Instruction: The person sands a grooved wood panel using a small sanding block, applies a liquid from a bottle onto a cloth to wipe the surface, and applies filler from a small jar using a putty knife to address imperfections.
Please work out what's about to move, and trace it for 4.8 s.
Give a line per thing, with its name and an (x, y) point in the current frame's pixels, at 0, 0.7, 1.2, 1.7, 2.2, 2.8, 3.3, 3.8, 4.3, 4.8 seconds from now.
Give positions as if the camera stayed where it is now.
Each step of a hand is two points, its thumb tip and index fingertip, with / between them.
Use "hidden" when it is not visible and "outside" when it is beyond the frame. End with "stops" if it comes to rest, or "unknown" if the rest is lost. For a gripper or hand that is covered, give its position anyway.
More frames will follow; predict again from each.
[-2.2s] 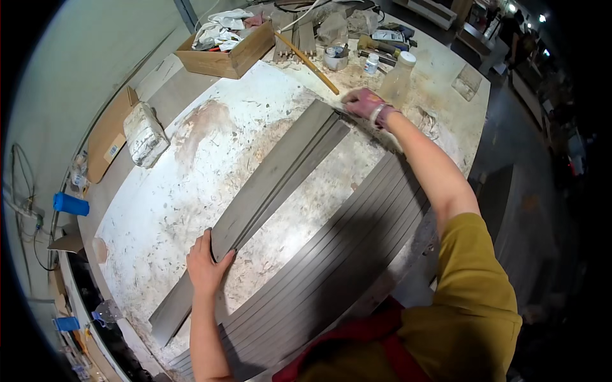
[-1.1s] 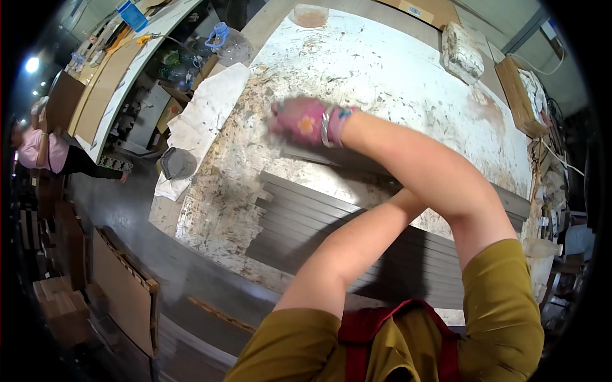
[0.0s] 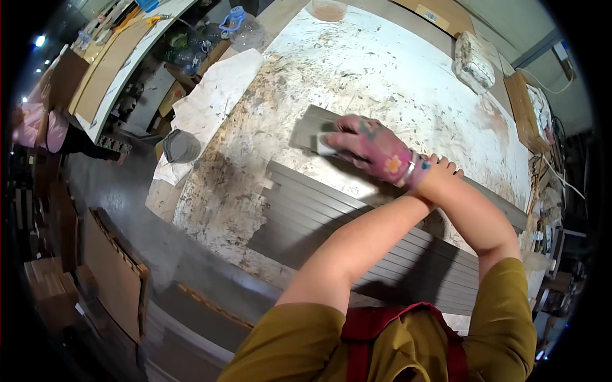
small sanding block: (325, 143) (471, 137) (314, 149) (331, 125) (497, 212) (504, 275) (504, 276) (524, 252) (519, 253) (514, 238)
long grey wood plank: (426, 170) (420, 169) (436, 175) (433, 175) (424, 174) (482, 191) (457, 218) hidden hidden hidden
long grey wood plank: (509, 234) (509, 234) (509, 234) (509, 234) (509, 234) (509, 234) (509, 234) (502, 217) (501, 228) (502, 226)
left hand: (453, 189)/(457, 171) (459, 192)/(455, 172) (312, 119)/(319, 110) (311, 119)/(311, 108) (313, 111)/(315, 87) (442, 183)/(455, 162) (424, 216)/(428, 207) (429, 192)/(447, 158) (430, 194)/(450, 168) (432, 193)/(447, 166)
right hand: (341, 151)/(329, 135) (475, 152)/(477, 136) (331, 167)/(322, 151) (341, 141)/(338, 122) (496, 211)/(502, 201) (502, 279)/(509, 268) (501, 278)/(508, 271) (520, 256)/(525, 251) (521, 253)/(520, 250) (515, 239)/(512, 236)

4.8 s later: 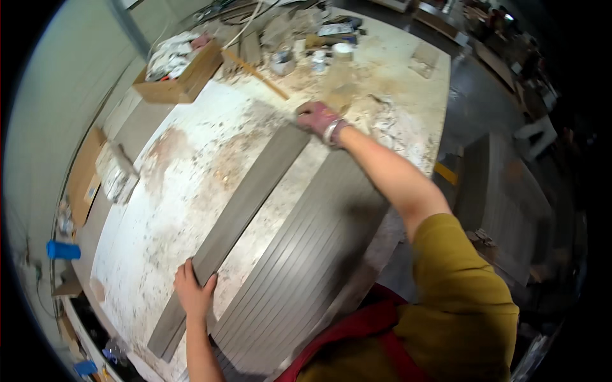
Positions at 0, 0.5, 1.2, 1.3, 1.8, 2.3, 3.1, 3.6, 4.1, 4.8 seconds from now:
small sanding block: (298, 122) (283, 134) (150, 349) (155, 358) (143, 332) (247, 168) (284, 116) (235, 153) (172, 367) (177, 367)
long grey wood plank: (234, 216) (243, 243) (188, 306) (184, 316) (184, 296) (159, 336) (187, 266) (170, 311) (205, 273) (192, 291)
left hand: (214, 279)/(189, 261) (211, 278)/(186, 261) (200, 283)/(180, 272) (191, 282)/(178, 270) (215, 285)/(189, 271) (189, 303)/(182, 292) (210, 301)/(183, 284) (216, 292)/(190, 276) (211, 280)/(195, 265) (215, 278)/(194, 264)
right hand: (297, 123)/(297, 123) (285, 135)/(284, 128) (150, 343)/(144, 345) (155, 353)/(150, 353) (143, 327)/(141, 328) (255, 173)/(249, 157) (283, 116)/(283, 109) (242, 153)/(237, 142) (171, 361)/(169, 365) (176, 366)/(173, 363)

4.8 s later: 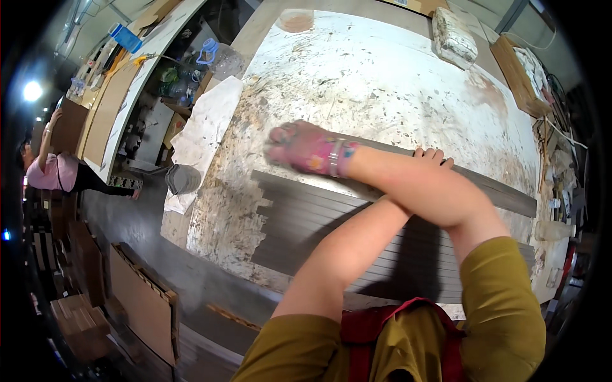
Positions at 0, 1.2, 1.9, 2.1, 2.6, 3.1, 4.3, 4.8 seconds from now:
small sanding block: (271, 156) (529, 205) (453, 150) (306, 136) (314, 100) (517, 157) (489, 150) (278, 144)
long grey wood plank: hidden (461, 180) (420, 167) (424, 168) (395, 163) (421, 174) (424, 160) (443, 168)
left hand: (446, 186)/(449, 158) (415, 190)/(432, 157) (417, 184)/(430, 154) (420, 176)/(424, 157) (420, 157)/(421, 151) (409, 186)/(414, 164) (422, 176)/(432, 147) (440, 174)/(441, 153)
right hand: (277, 156)/(273, 148) (531, 204)/(533, 199) (461, 157)/(456, 140) (324, 141)/(312, 133) (327, 95)/(317, 90) (520, 163)/(519, 151) (493, 158)/(491, 145) (290, 141)/(280, 141)

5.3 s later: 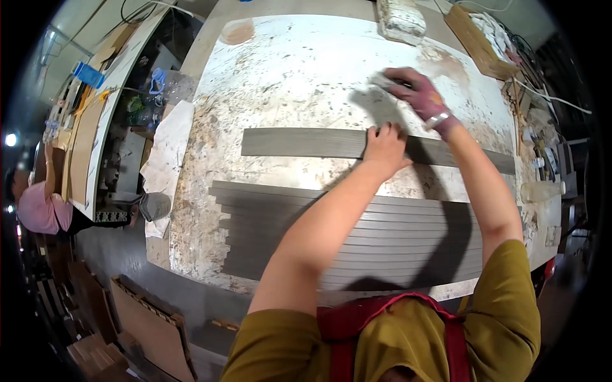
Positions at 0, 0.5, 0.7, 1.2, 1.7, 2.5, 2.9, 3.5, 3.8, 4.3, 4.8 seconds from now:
small sanding block: (382, 82) (470, 143) (419, 126) (183, 148) (187, 156) (187, 156) (187, 156) (187, 156) (187, 156) hidden hidden
long grey wood plank: (378, 145) (377, 188) (365, 189) hidden hidden hidden hidden hidden hidden hidden hidden
grooved panel of grey planks: (368, 242) (368, 242) (368, 242) (368, 242) (360, 229) (426, 230) (439, 233) (492, 247) (522, 264) stops
crumpled white cloth: hidden hidden hidden hidden hidden (526, 233) (526, 233) (526, 233) (519, 237) (530, 245) (515, 259)
left hand: (408, 163)/(400, 134) (413, 194)/(402, 187) (399, 208)/(385, 188) (323, 198)/(311, 169) (199, 176)/(227, 162) (174, 180)/(199, 168) (165, 227)/(174, 221) (182, 225)/(182, 214) (185, 165)/(183, 154) (529, 182)/(533, 163) (522, 185)/(528, 161)
right hand: (391, 88)/(386, 76) (477, 152)/(475, 136) (430, 134)/(423, 118) (185, 150)/(185, 137) (402, 199)/(406, 182) (519, 194)/(512, 187) (526, 237)/(513, 227) (524, 237)/(518, 223) (517, 243)/(526, 241) (527, 259)/(529, 247) (515, 271)/(515, 260)

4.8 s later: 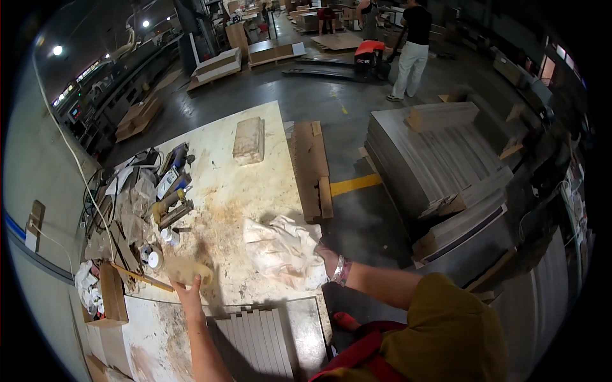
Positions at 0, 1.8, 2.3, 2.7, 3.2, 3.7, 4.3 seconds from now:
crumpled white cloth: (284, 250) (280, 269) (276, 273) (291, 272) (272, 276) (248, 287) (293, 270)
clear plastic bottle with white cap: (185, 270) (213, 298) (199, 300) (225, 291) (216, 304) (206, 313) (155, 332)
left hand: (197, 278)/(171, 270) (199, 302)/(206, 274) (193, 300)/(201, 272) (207, 300)/(219, 275) (205, 309)/(213, 287) (211, 327)/(195, 297) (169, 334)/(147, 328)
right hand: (300, 247)/(286, 249) (272, 256)/(259, 264) (279, 253)/(267, 258) (288, 254)/(273, 262) (273, 266)/(261, 272) (257, 276)/(249, 282) (293, 255)/(280, 266)

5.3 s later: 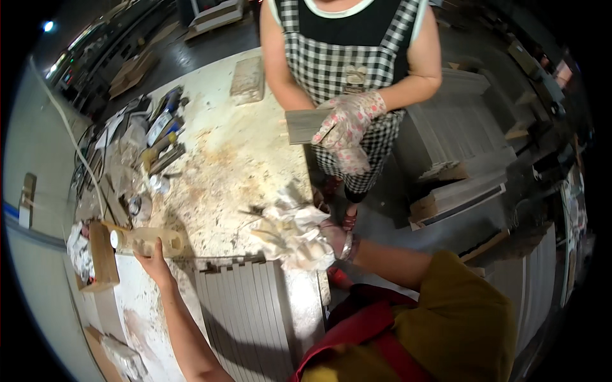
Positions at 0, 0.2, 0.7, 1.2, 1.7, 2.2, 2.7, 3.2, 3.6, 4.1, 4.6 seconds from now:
crumpled white cloth: (292, 234) (300, 230) (291, 225) (291, 226) (284, 227) (202, 247) (216, 287) (228, 274) (260, 260) (262, 245) (263, 241)
clear plastic bottle with white cap: (150, 242) (132, 267) (142, 319) (137, 318) stops
left hand: (156, 240)/(137, 238) (138, 264)/(121, 264) (155, 312)/(136, 320) (167, 302)/(154, 297) (155, 240)/(143, 232) (119, 328)/(110, 322) (117, 331)/(103, 325) (121, 338)/(106, 337) (213, 364)/(193, 363) (201, 341)/(185, 336) (162, 190)/(150, 176)
right hand: (305, 216)/(286, 229) (310, 212)/(290, 224) (299, 205)/(282, 217) (299, 204)/(282, 216) (291, 206)/(276, 219) (215, 233)/(204, 247) (220, 256)/(210, 272) (238, 250)/(226, 266) (272, 234)/(256, 249) (267, 217)/(246, 229) (270, 225)/(259, 231)

